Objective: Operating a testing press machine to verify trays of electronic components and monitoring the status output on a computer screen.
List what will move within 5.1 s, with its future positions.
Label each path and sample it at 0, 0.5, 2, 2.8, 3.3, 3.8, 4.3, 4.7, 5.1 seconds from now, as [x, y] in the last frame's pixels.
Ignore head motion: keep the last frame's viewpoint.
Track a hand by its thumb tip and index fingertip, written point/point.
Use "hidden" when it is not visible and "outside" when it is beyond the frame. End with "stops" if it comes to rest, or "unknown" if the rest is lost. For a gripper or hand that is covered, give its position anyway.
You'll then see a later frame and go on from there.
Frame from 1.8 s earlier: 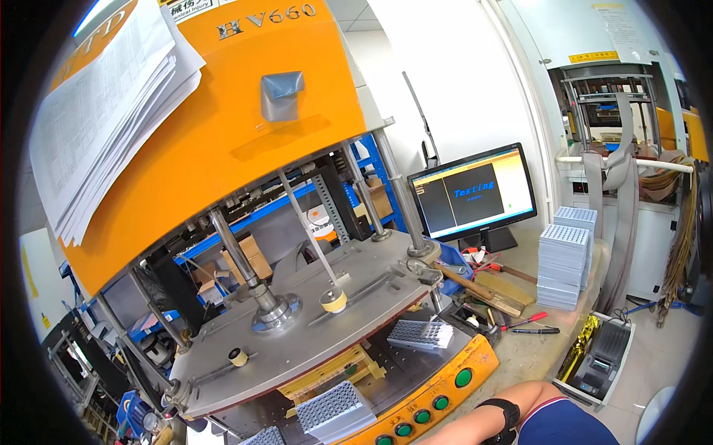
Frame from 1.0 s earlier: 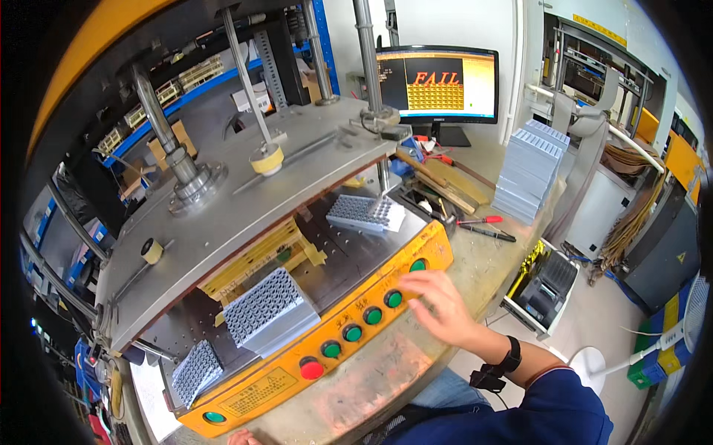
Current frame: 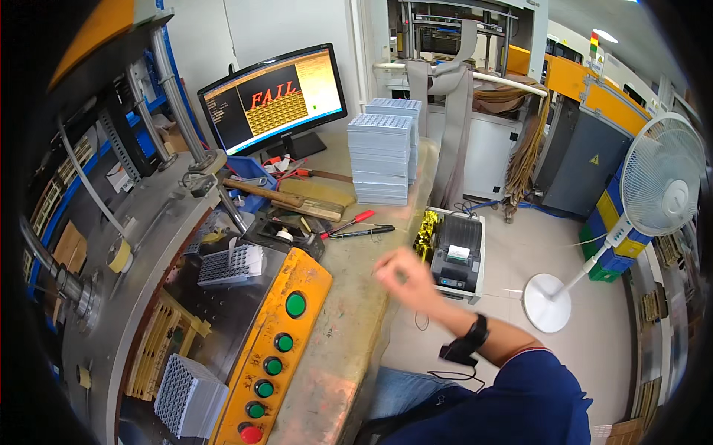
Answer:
white printed paper slip: [458, 254] [457, 251] [307, 231] [341, 236] [339, 274] [194, 397] [197, 292] [211, 283] [223, 274]
gray perforated component tray: hidden [124, 325] [124, 325] [124, 325] [124, 330] [188, 421] [176, 292] [228, 264] [223, 265]
left hand: outside outside outside [160, 414]/[147, 402] [137, 363]/[110, 339] [216, 441]/[175, 430] outside unknown
right hand: [381, 274]/[387, 274] [469, 250]/[464, 240] [309, 235]/[310, 238] [339, 243]/[343, 235] [329, 266]/[335, 271] [213, 401]/[200, 376] [210, 313]/[198, 280] [242, 283]/[239, 254] [232, 275]/[225, 247]

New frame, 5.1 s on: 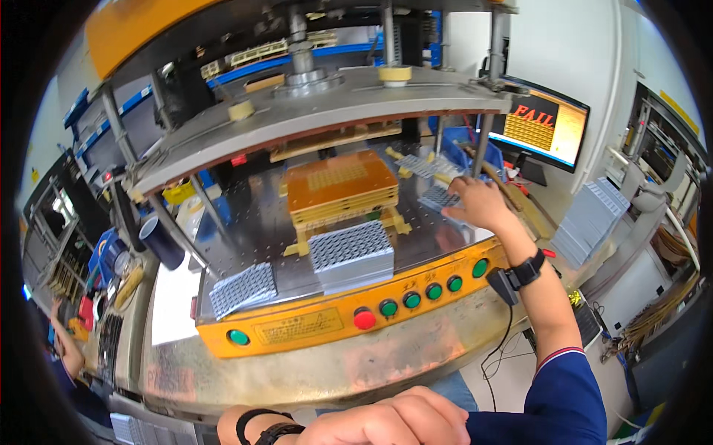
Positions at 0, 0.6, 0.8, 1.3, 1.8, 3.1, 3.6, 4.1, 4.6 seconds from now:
gray perforated component tray: [350, 244] [353, 245] [342, 249] [333, 198] [338, 175] [239, 291] stops
left hand: outside outside outside outside [309, 385]/[306, 380] [274, 367]/[262, 360] [264, 368]/[258, 365] [269, 372]/[268, 369] [326, 230]/[321, 216]
right hand: [444, 216]/[452, 195] [361, 266]/[354, 236] [359, 270]/[350, 239] [348, 220]/[343, 195] [343, 189]/[334, 173] [405, 428]/[362, 409] [382, 412]/[362, 397] [382, 409]/[372, 393] [404, 414]/[368, 393]

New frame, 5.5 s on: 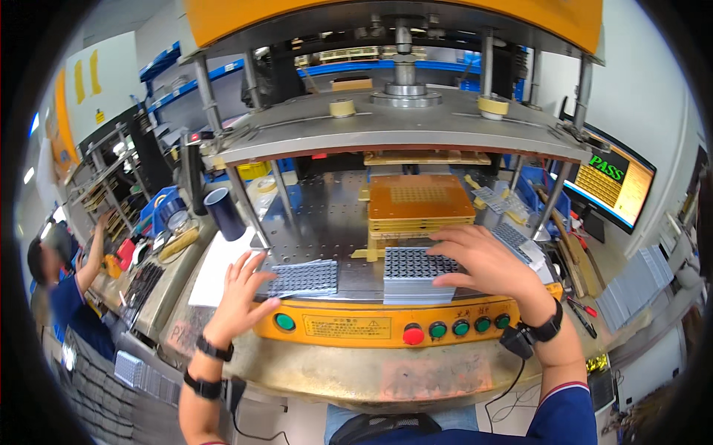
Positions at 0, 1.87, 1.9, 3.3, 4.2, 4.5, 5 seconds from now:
gray perforated component tray: [423, 264] [420, 190] [420, 190] hidden [421, 188] [421, 190] [314, 225]
left hand: [281, 307]/[277, 286] [312, 358]/[303, 347] [312, 357]/[302, 346] [348, 359]/[355, 349] [403, 189]/[400, 178] [402, 177]/[403, 169] [295, 217]/[301, 213]
right hand: [439, 283]/[437, 251] [437, 426]/[400, 399] [437, 433]/[401, 407] [423, 442]/[403, 422] [433, 418]/[408, 393] [429, 411]/[408, 387] [440, 398]/[411, 372]

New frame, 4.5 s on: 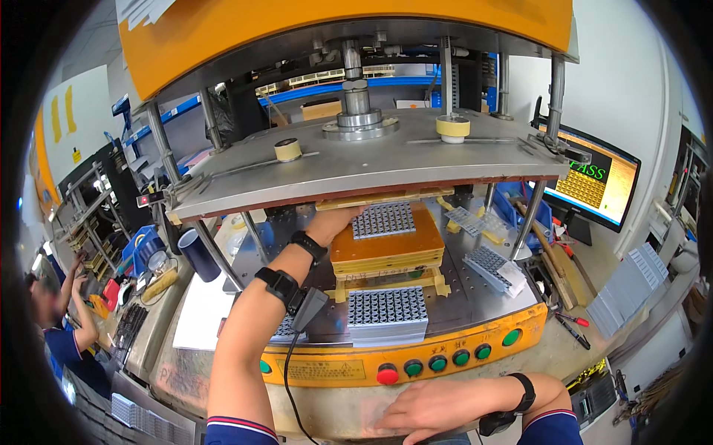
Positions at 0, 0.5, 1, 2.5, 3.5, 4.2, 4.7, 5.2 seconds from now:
gray perforated component tray: [383, 220] [274, 271] [276, 324] stops
gray perforated component tray: [387, 305] [387, 305] [387, 305] [381, 227] stops
left hand: [363, 208]/[363, 199] [254, 264]/[261, 259] [286, 358]/[281, 302] [311, 415]/[309, 405] [293, 398]/[281, 388] [284, 395]/[271, 390] [282, 397]/[268, 389] [361, 249]/[351, 232]
right hand: outside/[386, 428] [416, 440]/[384, 416] [417, 369]/[395, 339] [389, 239]/[376, 227] outside outside outside/[389, 441] outside/[397, 438]

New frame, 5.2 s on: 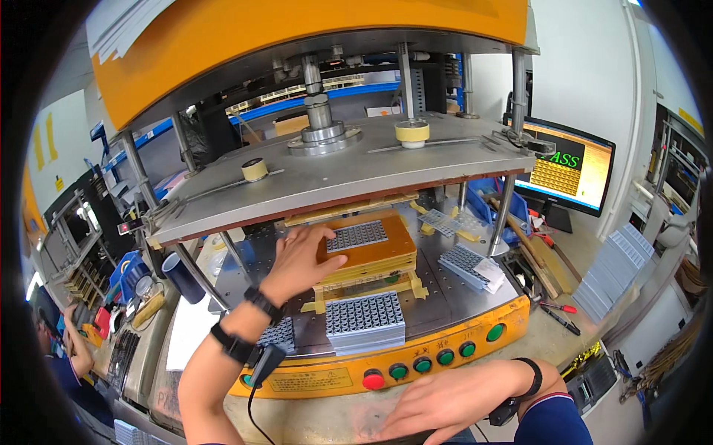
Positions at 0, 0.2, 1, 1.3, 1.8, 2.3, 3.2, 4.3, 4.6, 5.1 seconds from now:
gray perforated component tray: [356, 236] [355, 236] [262, 338] stops
gray perforated component tray: [364, 313] [364, 313] [363, 312] [358, 250] [355, 233] stops
left hand: [338, 259]/[328, 244] [336, 253]/[327, 238] [268, 399]/[253, 380] [271, 417]/[263, 408] [269, 415]/[269, 409] [269, 415]/[269, 410] [276, 409]/[268, 403] [263, 405]/[258, 400] [271, 408]/[267, 400] [331, 339]/[329, 331]
right hand: outside/[387, 440] outside/[387, 438] [379, 332]/[368, 300] [374, 272]/[361, 249] [369, 245]/[359, 234] [369, 245]/[358, 236] outside outside outside outside/[377, 444]

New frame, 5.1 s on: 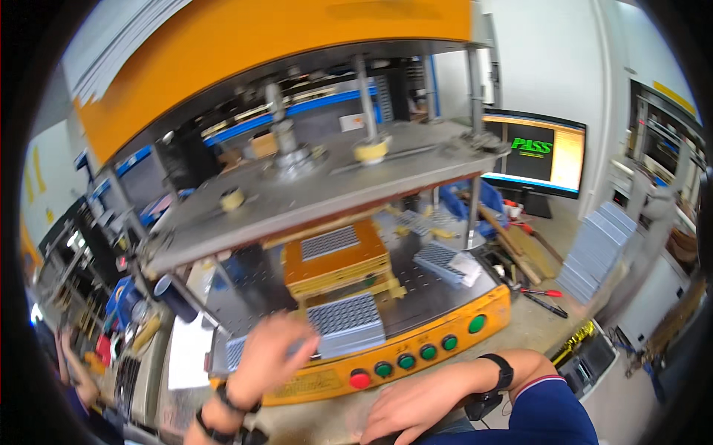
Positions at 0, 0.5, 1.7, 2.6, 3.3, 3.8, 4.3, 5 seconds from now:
gray perforated component tray: [330, 241] [317, 241] [250, 351] [250, 351] [250, 351] [250, 351] [250, 351] hidden
gray perforated component tray: [344, 314] [344, 314] [332, 244] stops
left hand: [312, 346]/[309, 338] [308, 258]/[300, 237] [298, 434]/[293, 429] [298, 432]/[293, 428] [283, 419]/[268, 412] [279, 419]/[265, 415] [275, 419]/[259, 413] [325, 281]/[317, 268]
right hand: outside/[369, 443] outside/[373, 434] [346, 254]/[333, 243] [340, 255]/[328, 244] outside/[375, 439] outside/[394, 437] outside/[381, 434] outside/[393, 440]

